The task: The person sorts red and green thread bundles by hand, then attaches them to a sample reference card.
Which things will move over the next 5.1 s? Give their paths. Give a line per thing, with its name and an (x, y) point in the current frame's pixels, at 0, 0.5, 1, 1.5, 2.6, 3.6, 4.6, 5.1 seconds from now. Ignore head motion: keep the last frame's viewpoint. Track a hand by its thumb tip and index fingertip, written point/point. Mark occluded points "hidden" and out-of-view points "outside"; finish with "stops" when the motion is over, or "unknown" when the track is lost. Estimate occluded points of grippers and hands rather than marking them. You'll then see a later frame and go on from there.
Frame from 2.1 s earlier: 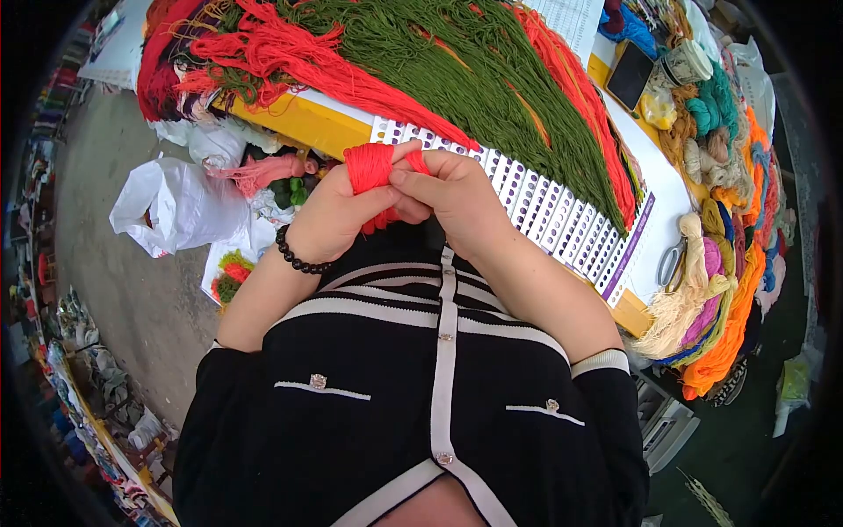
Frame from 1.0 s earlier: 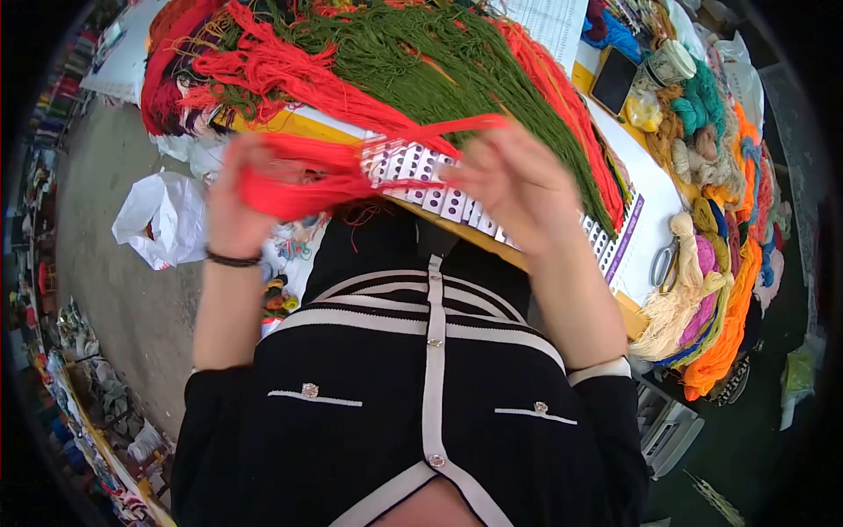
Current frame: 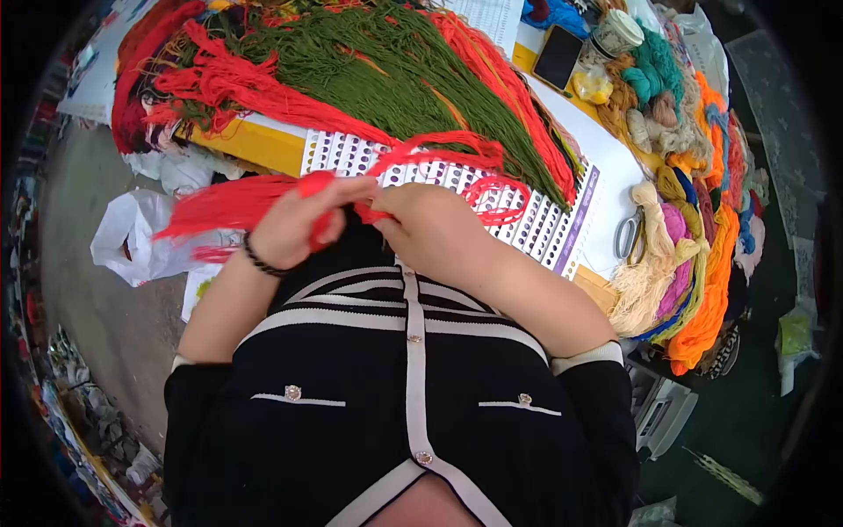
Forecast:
large red thread bundle: (244, 202) (347, 183) (363, 167) (348, 139) (359, 136) (277, 145) (273, 162) (277, 158)
thin bunch of red threads: (441, 152) (464, 177) (528, 181) (525, 176) (451, 151) (305, 90) hidden hidden
left hand: (339, 184)/(368, 186) (385, 197)/(391, 201) (404, 131)/(409, 143) (409, 150)/(407, 144) (422, 149)/(431, 126) (301, 156)/(325, 136) (303, 163)/(325, 145) (299, 168)/(322, 135)
right hand: (384, 224)/(380, 210) (564, 172)/(545, 158) (428, 153)/(426, 162) (429, 145)/(427, 162) (441, 141)/(437, 142) (364, 147)/(362, 139) (318, 160)/(310, 164) (319, 149)/(316, 167)

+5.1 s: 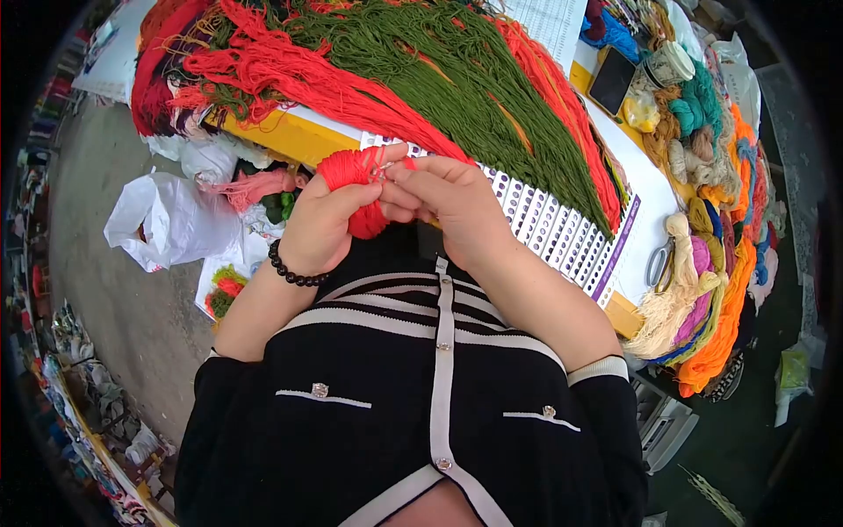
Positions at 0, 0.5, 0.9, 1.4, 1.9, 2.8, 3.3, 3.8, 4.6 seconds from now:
large red thread bundle: (348, 171) (357, 179) (346, 172) (363, 176) (366, 177) (357, 176) (335, 167) (369, 181) (366, 188)
thin bunch of red threads: (407, 163) (412, 169) (405, 163) (414, 166) (419, 167) (422, 169) (428, 149) (421, 175) (424, 183)
left hand: (375, 186)/(400, 150) (391, 197)/(411, 160) (374, 177)/(394, 157) (399, 187)/(415, 151) (398, 193)/(418, 167) (386, 194)/(405, 170) (361, 172)/(384, 145) (402, 202)/(421, 166) (403, 210)/(424, 169)
right hand: (401, 168)/(396, 188) (400, 180)/(398, 195) (412, 169)/(404, 179) (403, 176)/(400, 191) (404, 177)/(402, 192) (410, 181)/(397, 178) (462, 137)/(445, 143) (398, 188)/(392, 200) (401, 199)/(395, 208)

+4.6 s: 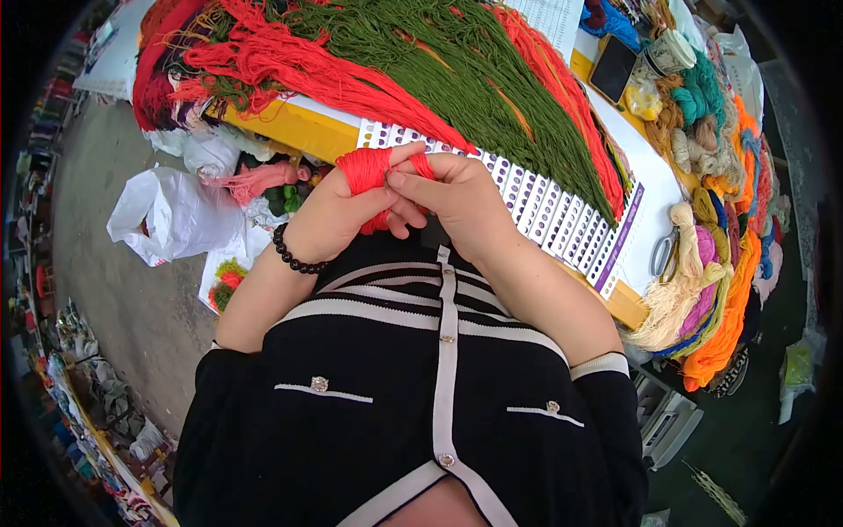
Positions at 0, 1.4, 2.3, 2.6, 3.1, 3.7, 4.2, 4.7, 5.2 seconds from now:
large red thread bundle: (362, 170) (331, 187) (436, 123) (445, 160) (425, 135) (459, 117) (434, 114) (301, 116) (371, 156)
thin bunch of red threads: (420, 165) (544, 196) (589, 250) (592, 218) (591, 213) (511, 159) (494, 150) (398, 106) (396, 87)
left hand: (400, 191)/(421, 152) (431, 180)/(454, 195) (476, 136)/(478, 137) (484, 139)/(484, 148) (490, 157)/(484, 148) (504, 137)/(500, 126) (472, 126)/(481, 125) (283, 24)/(304, 15) (406, 177)/(427, 141)
right hand: (397, 180)/(391, 189) (469, 245)/(464, 234) (562, 171)/(561, 167) (500, 161)/(494, 170) (501, 155)/(503, 167) (509, 160)/(506, 160) (516, 160)/(507, 159) (515, 163)/(508, 159) (422, 170)/(410, 174)

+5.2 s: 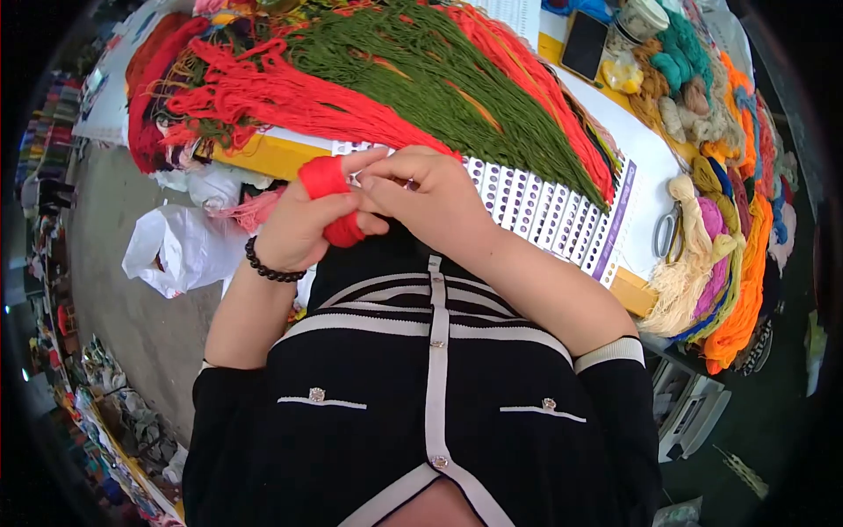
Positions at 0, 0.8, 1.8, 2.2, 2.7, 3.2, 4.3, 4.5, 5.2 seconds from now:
large red thread bundle: (324, 180) (322, 193) (331, 195) (314, 197) (303, 195) (298, 192) (296, 187) (305, 190) (326, 200)
left hand: (357, 195)/(377, 156) (357, 210)/(372, 169) (361, 214)/(372, 169) (345, 212)/(365, 185) (324, 209)/(351, 172) (320, 197)/(347, 172) (312, 186)/(336, 160) (332, 197)/(357, 167) (355, 222)/(375, 185)
right hand: (370, 186)/(362, 191) (344, 196)/(340, 204) (352, 194)/(352, 204) (352, 196)/(346, 197) (374, 177)/(380, 189) (369, 185)/(362, 180) (402, 148)/(387, 153) (365, 173)/(356, 178) (350, 203)/(345, 208)

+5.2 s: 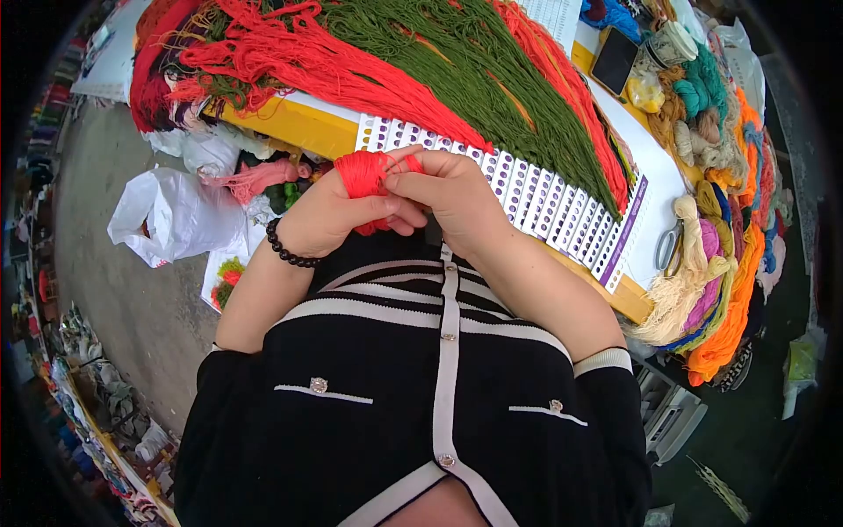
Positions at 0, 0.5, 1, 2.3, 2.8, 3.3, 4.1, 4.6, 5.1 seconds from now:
large red thread bundle: (362, 173) (362, 172) (340, 163) (300, 186) (240, 203) (464, 186) (445, 172) (439, 137) (439, 126)
thin bunch of red threads: (412, 163) (410, 165) (423, 142) (602, 182) (609, 214) (552, 224) (619, 229) (612, 221) (605, 216)
left hand: (394, 200)/(416, 164) (395, 191)/(418, 164) (356, 160)/(381, 135) (154, 171)/(154, 149) (166, 171)/(165, 159) (496, 203)/(495, 230) (494, 128)/(496, 134) (515, 159)/(512, 154) (490, 158)/(487, 143)
right hand: (394, 179)/(387, 184) (392, 176)/(388, 190) (429, 145)/(416, 147) (739, 197)/(735, 197) (715, 205)/(713, 207) (527, 227)/(528, 211) (544, 174)/(542, 175) (523, 157)/(518, 170) (521, 158)/(520, 169)

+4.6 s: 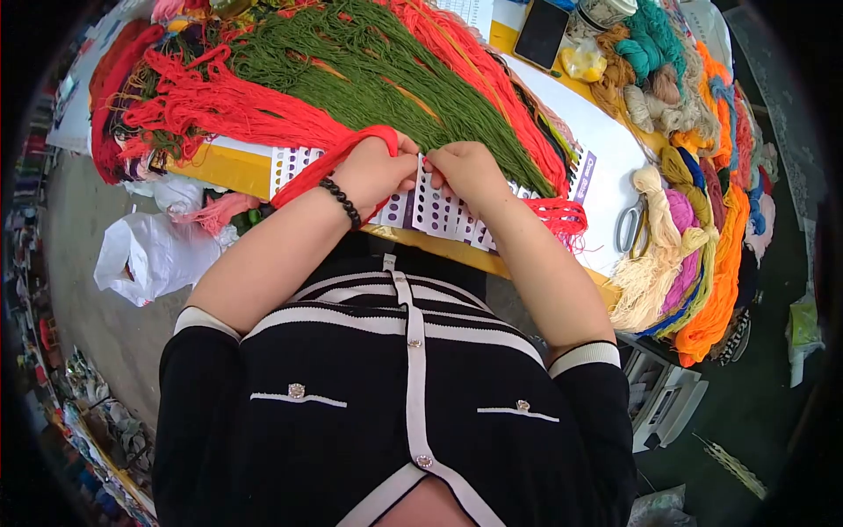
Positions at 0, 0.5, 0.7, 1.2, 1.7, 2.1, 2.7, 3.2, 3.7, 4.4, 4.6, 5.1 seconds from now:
large red thread bundle: (336, 158) (337, 146) (337, 145) (345, 146) (341, 148) (346, 135) (190, 152) (222, 211) (216, 216) (199, 198) stops
thin bunch of red threads: (540, 211) (532, 206) (524, 208) (452, 172) (445, 170) (423, 165) (301, 125) (272, 139) hidden hidden hidden hidden
left hand: (419, 163)/(417, 158) (395, 167)/(391, 152) (393, 159)/(390, 143) (418, 152)/(421, 132) (402, 154)/(406, 135) (391, 143)/(401, 127) (162, 71)/(175, 53) (242, 225)/(258, 194) (238, 236)/(255, 200) (218, 201)/(232, 179) (217, 199)/(228, 179) (207, 201)/(223, 172)
right hand: (431, 158)/(429, 173) (428, 160)/(431, 171) (433, 160)/(432, 165) (453, 156)/(444, 154) (449, 158)/(442, 156) (441, 161)/(435, 159) (437, 165)/(435, 163) (272, 204)/(275, 216) (235, 219)/(230, 224) (233, 194)/(229, 193) (240, 187)/(236, 187) (272, 153)/(263, 161)

